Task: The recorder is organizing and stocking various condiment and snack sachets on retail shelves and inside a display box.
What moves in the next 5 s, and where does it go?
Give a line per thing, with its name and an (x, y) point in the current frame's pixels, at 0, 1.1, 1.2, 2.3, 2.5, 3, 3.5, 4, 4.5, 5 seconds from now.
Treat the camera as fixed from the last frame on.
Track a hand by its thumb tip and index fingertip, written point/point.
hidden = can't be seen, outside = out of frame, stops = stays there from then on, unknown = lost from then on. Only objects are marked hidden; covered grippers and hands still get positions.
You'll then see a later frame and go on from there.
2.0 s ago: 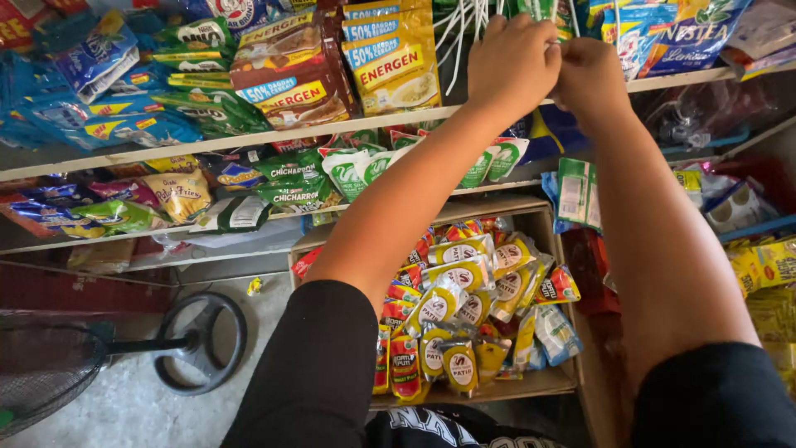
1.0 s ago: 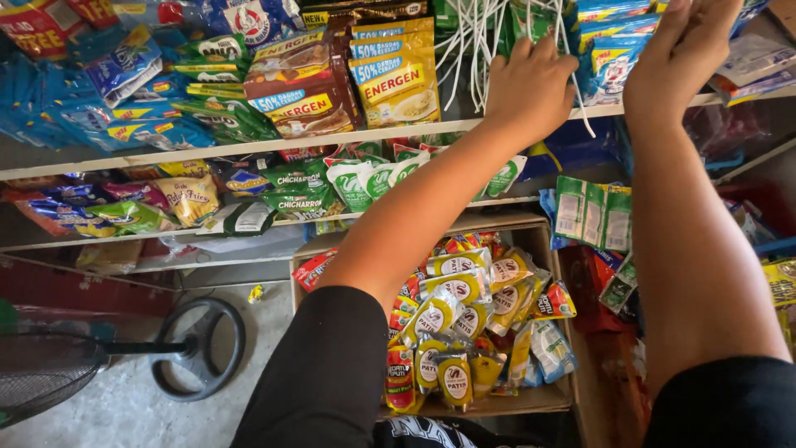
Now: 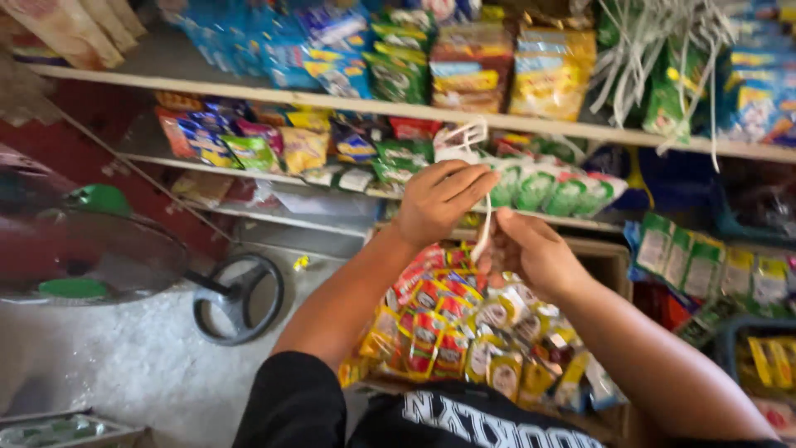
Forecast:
white wire display hook: (483, 187) outside outside outside outside hidden hidden hidden hidden hidden
red and yellow Datu Puti pouch: (420, 345) (420, 345) (420, 345) (420, 345) (420, 345) (420, 345) (420, 345) (420, 345) (416, 348) (442, 310)
left hand: (474, 194)/(494, 172) outside outside outside outside (421, 52)/(424, 13) (429, 269)/(434, 265) (418, 337)/(418, 312) (421, 332)/(416, 324) (439, 298)/(440, 289)
right hand: (510, 205)/(489, 242) outside outside outside outside (481, 55)/(479, 5) (489, 275)/(493, 274) (478, 356)/(476, 341) (449, 348)/(451, 334) (460, 297)/(458, 292)

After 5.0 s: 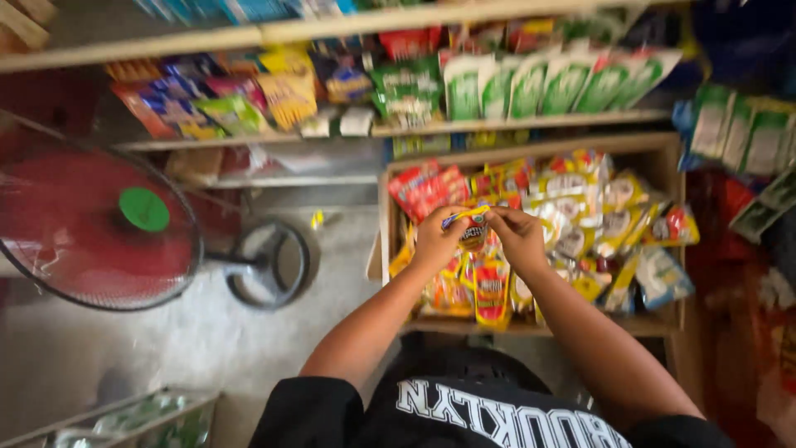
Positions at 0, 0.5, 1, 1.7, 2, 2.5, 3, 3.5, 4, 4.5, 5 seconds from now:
red and yellow Datu Puti pouch: (473, 231) (458, 6) outside outside outside outside outside outside outside hidden hidden
red and yellow Datu Puti pouch: (479, 228) (479, 228) (479, 228) (479, 228) (479, 228) (479, 228) (479, 228) (479, 228) (479, 228) (479, 228) (456, 221)
left hand: (467, 219)/(466, 211) outside unknown
right hand: (489, 215)/(485, 210) outside outside outside outside outside outside outside outside (494, 122)/(493, 126) (474, 220)/(473, 214)

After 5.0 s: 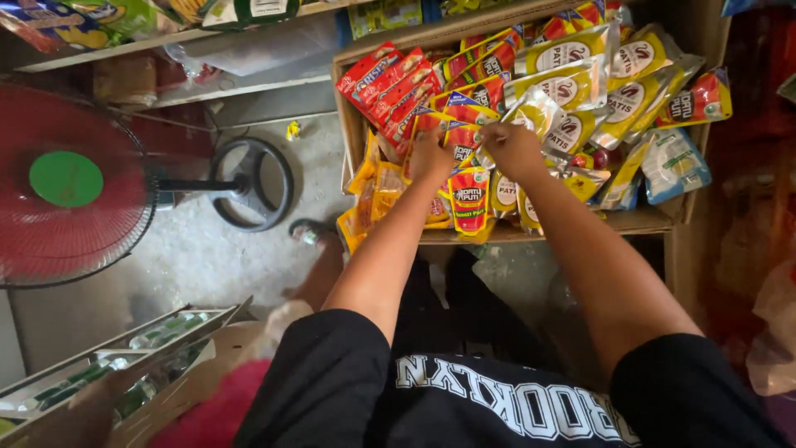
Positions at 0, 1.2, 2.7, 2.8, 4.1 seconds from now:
red and yellow Datu Puti pouch: (461, 147) (482, 76) hidden hidden hidden
left hand: (452, 142)/(447, 137) (463, 48)/(471, 31) unknown
right hand: (484, 141)/(482, 134) (523, 28)/(519, 23) unknown

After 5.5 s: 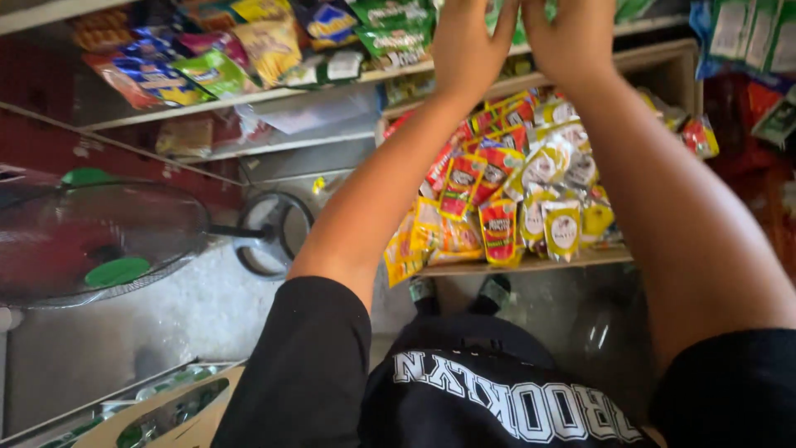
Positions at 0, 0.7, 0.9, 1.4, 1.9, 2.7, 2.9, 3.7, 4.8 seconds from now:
red and yellow Datu Puti pouch: (499, 231) (499, 231) (499, 231) (493, 217) (483, 200) outside outside hidden outside
left hand: (515, 5)/outside (483, 217)/(483, 205) (484, 220)/(483, 209) (485, 207)/(479, 205) (485, 181)/(483, 173) outside outside unknown

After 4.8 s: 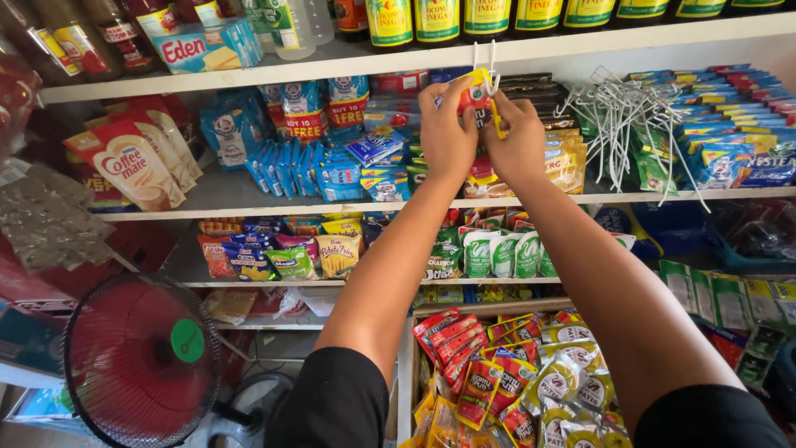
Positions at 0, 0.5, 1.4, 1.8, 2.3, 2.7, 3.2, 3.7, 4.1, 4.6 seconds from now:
red and yellow Datu Puti pouch: (480, 118) (471, 125) hidden hidden hidden hidden hidden (455, 168) (455, 168) hidden
red and yellow Datu Puti pouch: (479, 391) (479, 391) (479, 391) (479, 391) (464, 394) (478, 402) (478, 385) (461, 297) (455, 189) (445, 145)
left hand: (470, 109)/(467, 80) (464, 121)/(462, 85) (489, 268)/(489, 249) (484, 377)/(486, 368) (462, 421)/(436, 394) (468, 419)/(456, 416) (473, 387)/(465, 382) (471, 268)/(470, 261) (468, 121)/(459, 109) (462, 62)/(459, 60)
right hand: (489, 126)/(494, 87) (485, 140)/(494, 99) (503, 264)/(503, 268) (515, 365)/(514, 366) (488, 417)/(489, 410) (488, 414)/(488, 412) (482, 380)/(479, 384) (482, 270)/(478, 268) (480, 125)/(476, 122) (477, 74)/(476, 70)

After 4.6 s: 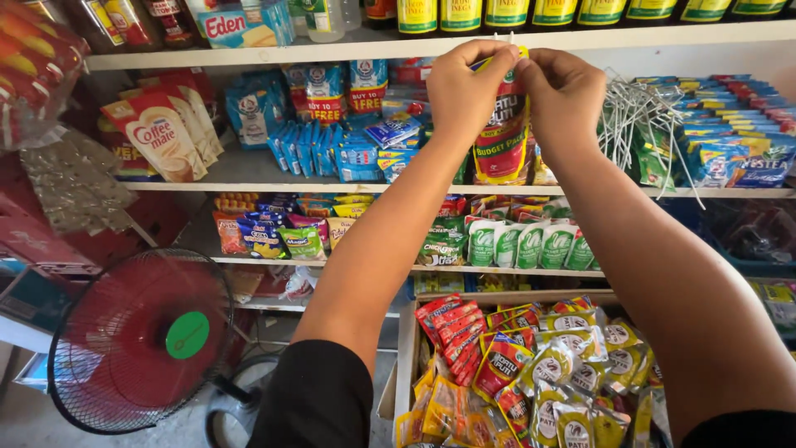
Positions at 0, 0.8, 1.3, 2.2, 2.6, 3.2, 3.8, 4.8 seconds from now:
red and yellow Datu Puti pouch: (500, 122) (501, 134) (503, 125) (511, 168) hidden hidden hidden hidden
red and yellow Datu Puti pouch: (502, 366) (502, 366) (502, 366) (502, 366) (502, 366) (501, 384) (498, 397) (488, 303)
left hand: (513, 51)/(508, 50) (505, 72)/(505, 74) (496, 131)/(488, 102) (497, 174)/(487, 155) (509, 265)/(509, 260) (493, 381)/(492, 375) (487, 405)/(468, 393) (487, 305)/(481, 291)
right hand: (523, 64)/(522, 61) (520, 79)/(518, 77) (516, 128)/(518, 100) (510, 177)/(512, 164) (520, 266)/(519, 261) (517, 381)/(518, 376) (513, 406)/(513, 390) (505, 287)/(503, 290)

